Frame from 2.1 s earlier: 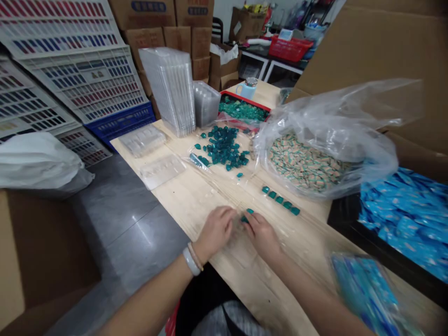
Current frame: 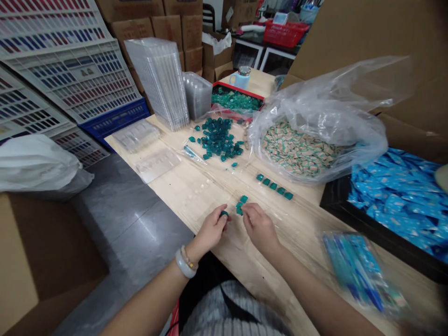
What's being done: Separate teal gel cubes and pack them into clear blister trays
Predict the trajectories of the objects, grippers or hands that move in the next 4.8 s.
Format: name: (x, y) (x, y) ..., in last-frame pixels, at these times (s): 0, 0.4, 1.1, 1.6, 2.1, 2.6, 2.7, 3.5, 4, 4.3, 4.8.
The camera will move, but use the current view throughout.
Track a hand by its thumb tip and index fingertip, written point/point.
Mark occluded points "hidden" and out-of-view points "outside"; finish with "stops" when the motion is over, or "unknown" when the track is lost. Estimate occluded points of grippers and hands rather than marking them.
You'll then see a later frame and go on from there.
teal gel cube: hidden hidden (215, 213) (225, 219) (231, 224) (230, 219) stops
teal gel cube: hidden hidden (236, 217) (233, 227) (230, 238) (231, 230) (233, 229) (226, 225) stops
left hand: (225, 214)/(228, 206) (224, 219)/(230, 212) (217, 215)/(219, 205) (226, 222)/(227, 213) (234, 220)/(233, 218) (225, 220)/(227, 218) (227, 222)/(229, 219) (227, 230)/(232, 221) (223, 233)/(232, 225) (222, 234)/(232, 228) (218, 234)/(228, 222)
right hand: (246, 212)/(239, 210) (238, 217)/(235, 211) (236, 218)/(232, 218) (230, 221)/(224, 219) (238, 223)/(232, 225) (235, 234)/(231, 227) (236, 232)/(233, 227) (242, 230)/(236, 224) (232, 231)/(226, 229) (231, 232)/(229, 234) (227, 235)/(221, 230)

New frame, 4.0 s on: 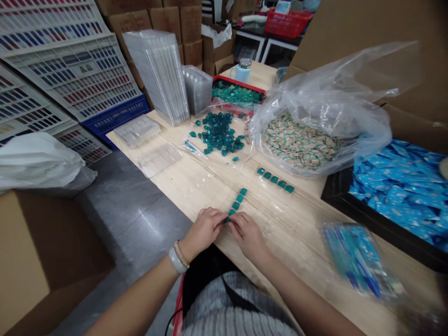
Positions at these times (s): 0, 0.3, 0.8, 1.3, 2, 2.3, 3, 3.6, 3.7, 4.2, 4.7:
teal gel cube: hidden hidden hidden hidden (205, 181) (207, 181) (206, 181) (206, 180) (206, 181) (208, 176) (219, 168)
left hand: (224, 225)/(233, 218) (223, 226)/(233, 220) (219, 225)/(229, 214) (204, 149)/(207, 148) (203, 183)/(210, 177) (204, 183)/(211, 176) (204, 183)/(208, 178) (203, 183)/(208, 179) (204, 183)/(208, 179) (206, 178)/(211, 171) (217, 168)/(221, 170)
right hand: (233, 223)/(227, 221) (232, 224)/(230, 226) (228, 227)/(223, 222) (212, 147)/(208, 146) (213, 172)/(207, 172) (216, 176)/(210, 175) (216, 174)/(208, 176) (211, 173)/(211, 176) (211, 173)/(210, 175) (232, 157)/(229, 159) (230, 162)/(227, 165)

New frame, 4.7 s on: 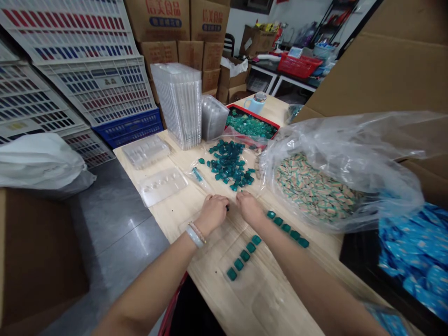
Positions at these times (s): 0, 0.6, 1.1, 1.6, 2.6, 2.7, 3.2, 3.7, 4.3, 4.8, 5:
teal gel cube: hidden hidden hidden hidden (212, 209) (212, 219) hidden hidden (223, 211) stops
teal gel cube: (227, 207) (227, 209) (234, 192) (216, 193) hidden hidden hidden (214, 216) (218, 217) stops
clear blister tray: (162, 186) (162, 186) (162, 186) (162, 186) (162, 186) (162, 186) (162, 186) (162, 186) (148, 183) stops
left hand: (225, 208)/(229, 210) (225, 209)/(230, 210) (231, 193)/(239, 191) (219, 192)/(218, 194) (198, 229)/(203, 226) (199, 229)/(203, 226) (199, 218)/(202, 215) (211, 164)/(209, 152) (215, 171)/(216, 169) (219, 174)/(219, 171) (220, 174)/(223, 174)
right hand: (238, 200)/(236, 202) (247, 200)/(241, 200) (296, 108)/(293, 108) (229, 179)/(223, 176) (211, 212)/(209, 211) (214, 217)/(212, 218) (212, 218)/(206, 220) (213, 218)/(211, 216) (224, 205)/(220, 200) (230, 177)/(226, 175) (229, 179)/(228, 176)

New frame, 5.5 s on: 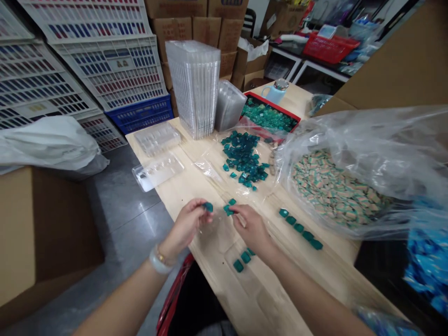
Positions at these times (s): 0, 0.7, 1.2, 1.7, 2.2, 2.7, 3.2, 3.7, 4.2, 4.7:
teal gel cube: (209, 207) (212, 223) (224, 225) (226, 237) (218, 228) stops
teal gel cube: hidden hidden hidden hidden hidden hidden (242, 175) (261, 250) (234, 279) (212, 236)
teal gel cube: hidden hidden hidden hidden hidden hidden (228, 169) (242, 241) (227, 271) (199, 233)
left hand: (210, 207)/(209, 200) (214, 224)/(214, 212) (225, 230)/(231, 221) (228, 239)/(232, 235) (209, 241)/(216, 229) (216, 218)/(221, 208) (232, 175)/(228, 172) (243, 230)/(240, 240) (222, 256)/(226, 264) (201, 225)/(202, 228)
right hand: (238, 210)/(231, 203) (224, 225)/(219, 218) (227, 231)/(223, 235) (230, 240)/(227, 237) (222, 232)/(219, 233) (226, 209)/(224, 197) (239, 179)/(241, 180) (258, 248)/(256, 240) (233, 269)/(225, 254) (212, 234)/(216, 231)

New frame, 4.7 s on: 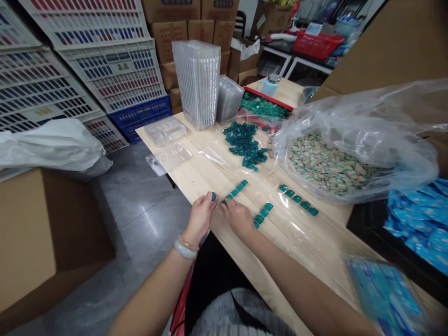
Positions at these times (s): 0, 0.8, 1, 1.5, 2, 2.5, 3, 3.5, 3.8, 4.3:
teal gel cube: (214, 197) (215, 198) (215, 197) (215, 198) (216, 198) (288, 242) (304, 232) (302, 227) stops
teal gel cube: hidden hidden hidden hidden hidden hidden hidden hidden (234, 153) (247, 157)
left hand: (214, 191)/(215, 196) (216, 192)/(217, 198) (215, 194)/(216, 199) (216, 193)/(217, 198) (216, 194)/(218, 197) (289, 238)/(290, 244) (293, 258)/(300, 255) (241, 151)/(240, 146) (236, 155)/(237, 151) (246, 161)/(246, 158)
right hand: (222, 205)/(225, 204) (221, 205)/(222, 207) (223, 210)/(230, 208) (225, 208)/(221, 201) (223, 207)/(218, 204) (293, 244)/(290, 237) (309, 234)/(300, 231) (311, 204)/(305, 200) (254, 154)/(248, 152) (249, 160)/(251, 157)

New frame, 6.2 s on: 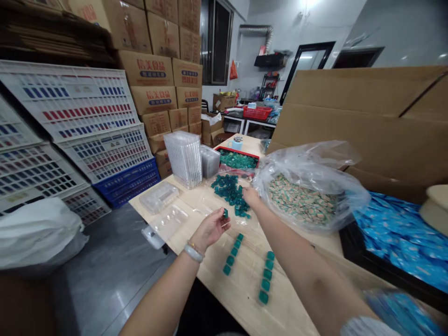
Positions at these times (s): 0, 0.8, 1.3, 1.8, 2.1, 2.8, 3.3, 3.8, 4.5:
teal gel cube: (225, 214) (266, 249) (354, 290) (313, 277) (326, 272) (318, 282) (317, 285) (311, 279) (311, 277)
teal gel cube: hidden hidden hidden hidden (265, 217) (307, 290) (308, 293) (308, 293) (304, 283)
left hand: (224, 209)/(224, 213) (268, 247)/(267, 253) (221, 189)/(223, 185) unknown
right hand: (239, 183)/(240, 180) (267, 255)/(261, 248) (361, 296)/(354, 288) (318, 283)/(308, 275) (328, 274)/(329, 276) (310, 275)/(316, 287) (320, 289)/(311, 280) (317, 285)/(308, 277) (320, 284)/(313, 274)

